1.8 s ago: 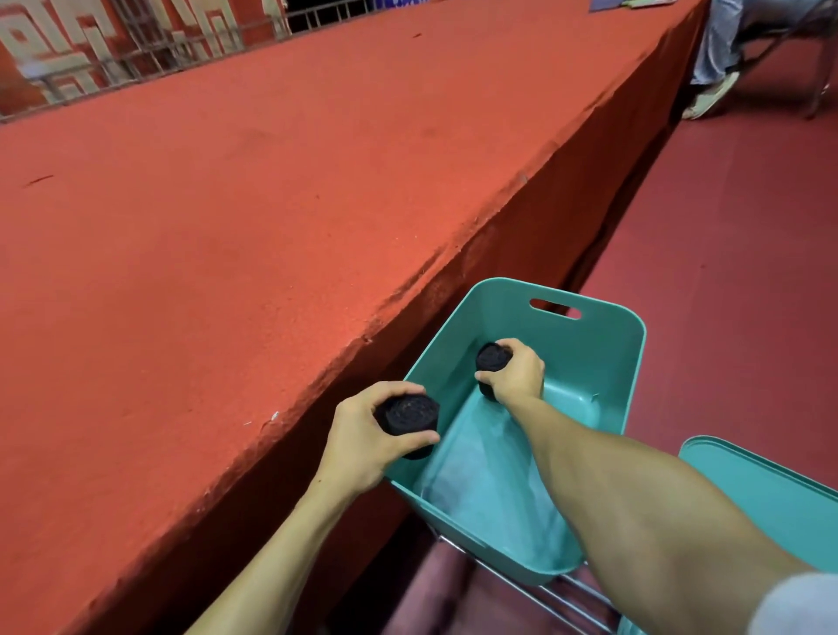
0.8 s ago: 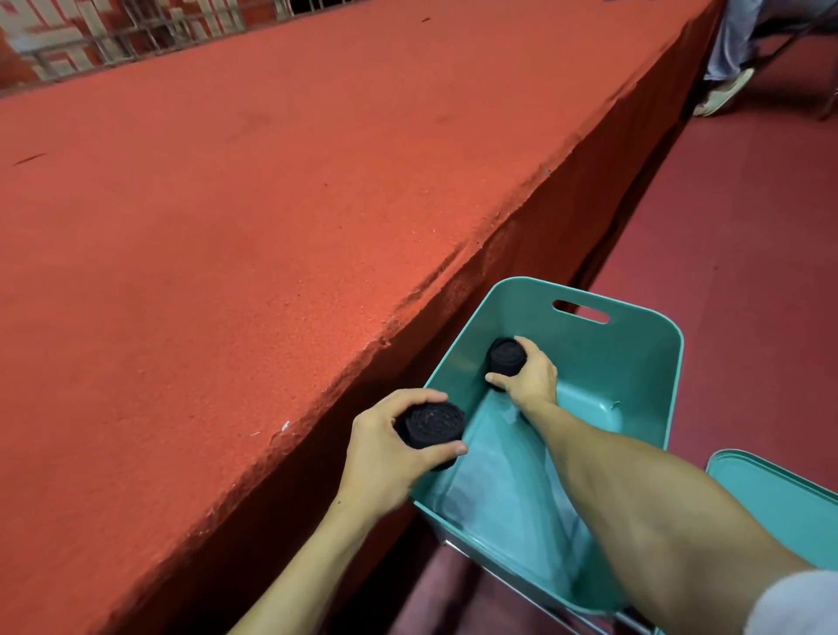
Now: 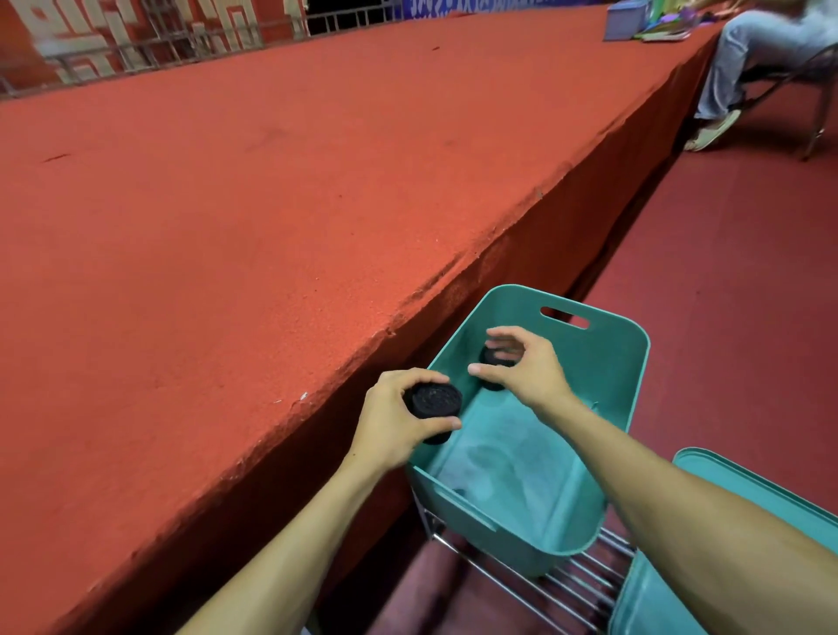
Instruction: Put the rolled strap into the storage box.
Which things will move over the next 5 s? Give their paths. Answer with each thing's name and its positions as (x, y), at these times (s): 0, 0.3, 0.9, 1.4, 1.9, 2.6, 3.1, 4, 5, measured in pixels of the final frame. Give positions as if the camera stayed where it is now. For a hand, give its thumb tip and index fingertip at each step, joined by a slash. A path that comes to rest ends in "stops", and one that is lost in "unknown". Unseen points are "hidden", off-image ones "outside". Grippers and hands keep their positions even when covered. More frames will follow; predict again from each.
small black rolled strap: (433, 407) (432, 420) (442, 435) (441, 437) (471, 423) (518, 386) (515, 371) (509, 373) hidden
left hand: (461, 426)/(451, 380) (466, 427)/(452, 380) (460, 442)/(444, 377) (452, 440)/(437, 382) (441, 446)/(422, 387) (431, 439)/(419, 389) (436, 429)/(427, 379) (440, 425)/(425, 371) outside
right hand: (467, 372)/(484, 335) (451, 415)/(452, 365) (439, 434)/(433, 364) (434, 438)/(428, 383) (467, 421)/(468, 385) (511, 383)/(533, 365) (514, 368)/(539, 357) (507, 369)/(539, 337) outside

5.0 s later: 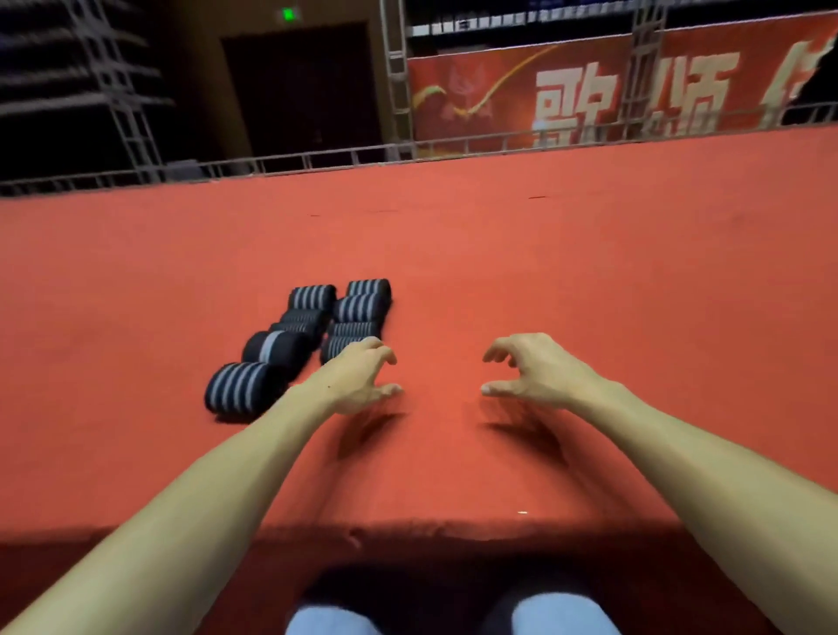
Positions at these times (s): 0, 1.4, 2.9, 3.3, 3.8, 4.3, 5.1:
small black rolled strap with thin stripes: (337, 350) (431, 351) (531, 358) outside outside outside outside
small black rolled strap with thin stripes: (354, 330) (354, 330) (450, 338) (764, 423) outside outside outside
left hand: (398, 387)/(389, 363) (429, 380)/(412, 354) (458, 361)/(461, 331) (723, 449)/(740, 411) outside outside outside
right hand: (478, 389)/(481, 360) (418, 375)/(419, 335) (511, 387)/(518, 340) (804, 470)/outside outside outside outside

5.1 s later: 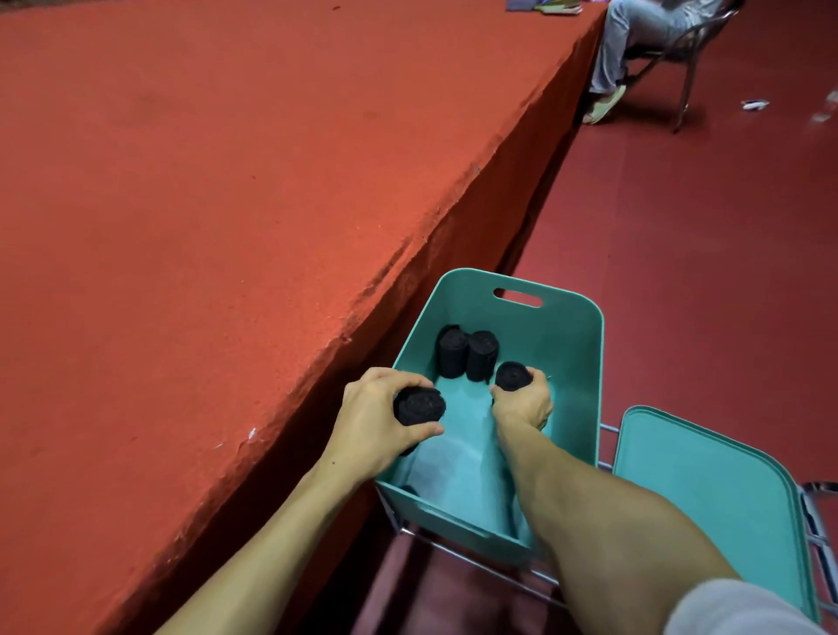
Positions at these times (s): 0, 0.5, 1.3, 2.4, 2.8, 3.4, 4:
small black rolled strap with thin stripes: (512, 380) (514, 363) stops
small black rolled strap with thin stripes: (419, 408) (419, 408) (420, 411) (427, 418) (430, 417) (452, 400) (441, 369)
left hand: (442, 427)/(435, 385) (444, 430)/(436, 385) (442, 429)/(434, 384) (427, 434)/(425, 376) (421, 431)/(415, 375) (406, 434)/(398, 384) (401, 432)/(396, 389)
right hand: (489, 385)/(516, 371) (490, 370)/(519, 353) (485, 382)/(515, 366) (413, 425)/(417, 369) (409, 437)/(411, 371) (436, 403)/(452, 374) (431, 374)/(456, 357)

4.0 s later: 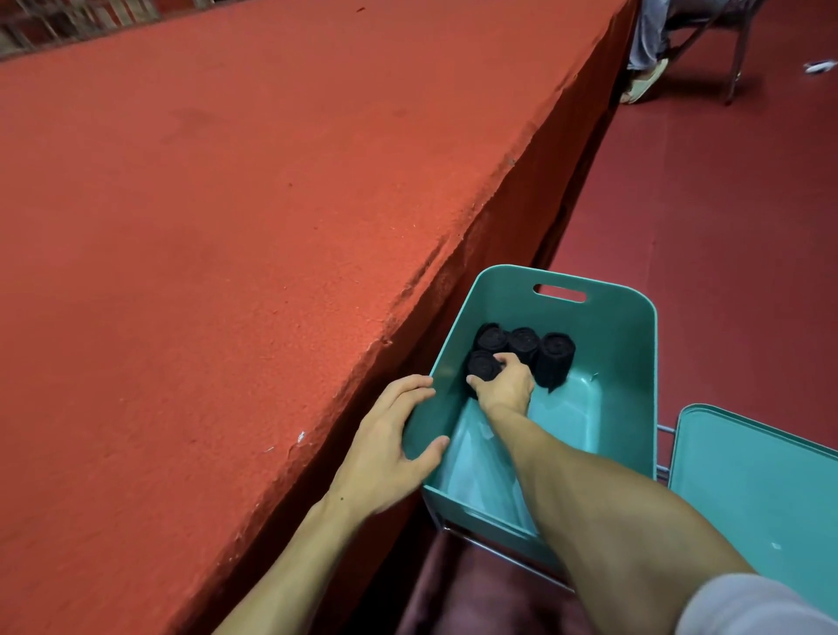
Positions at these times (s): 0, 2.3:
left hand: (446, 435)/(439, 391) outside
right hand: (471, 374)/(496, 356) outside

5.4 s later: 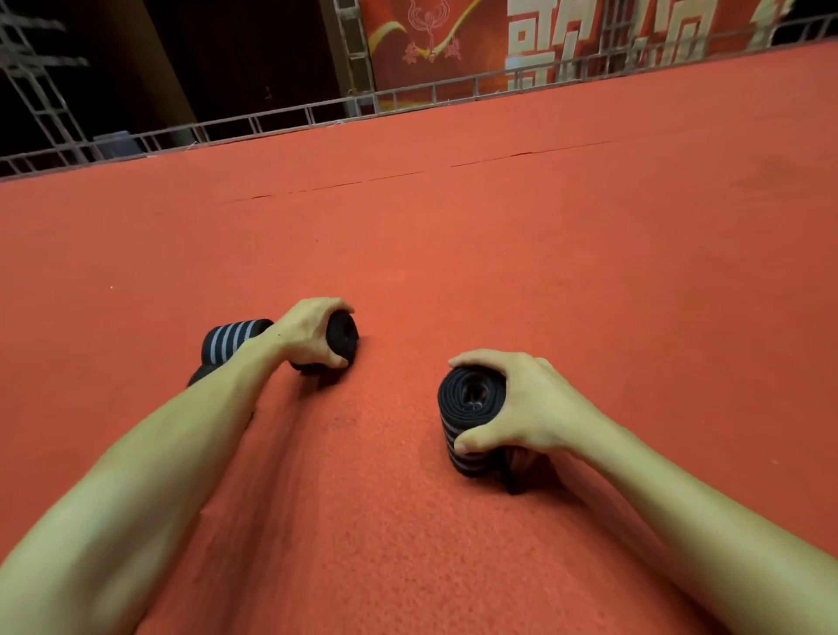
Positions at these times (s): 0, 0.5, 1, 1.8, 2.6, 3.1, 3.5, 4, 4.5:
large black rolled strap with gray stripes: (473, 412) (620, 471) outside hidden outside outside outside outside outside
right hand: (459, 441)/(456, 378) (598, 530)/(589, 393) outside unknown

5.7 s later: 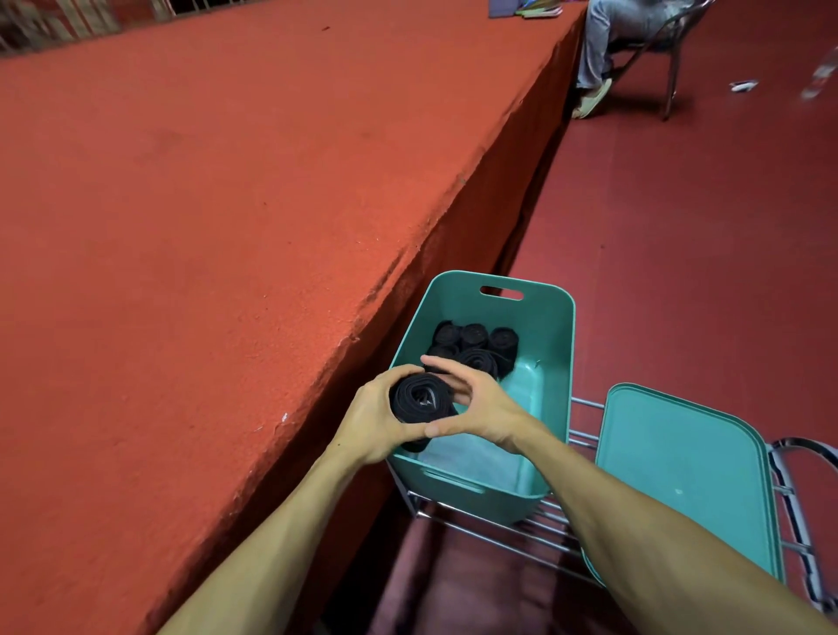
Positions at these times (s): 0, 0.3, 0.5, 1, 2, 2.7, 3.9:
large black rolled strap with gray stripes: (422, 403) (423, 408) (425, 410) (425, 408) (505, 409) (508, 397) (510, 385)
left hand: (443, 430)/(429, 374) (444, 436)/(428, 377) (440, 441)/(424, 372) (436, 441)/(422, 367) (430, 421)/(406, 363) stops
right hand: (427, 437)/(422, 364) (432, 450)/(415, 367) (432, 443)/(418, 364) (425, 444)/(421, 374) (491, 417)/(522, 389) (484, 408)/(527, 385) (491, 398)/(531, 373)

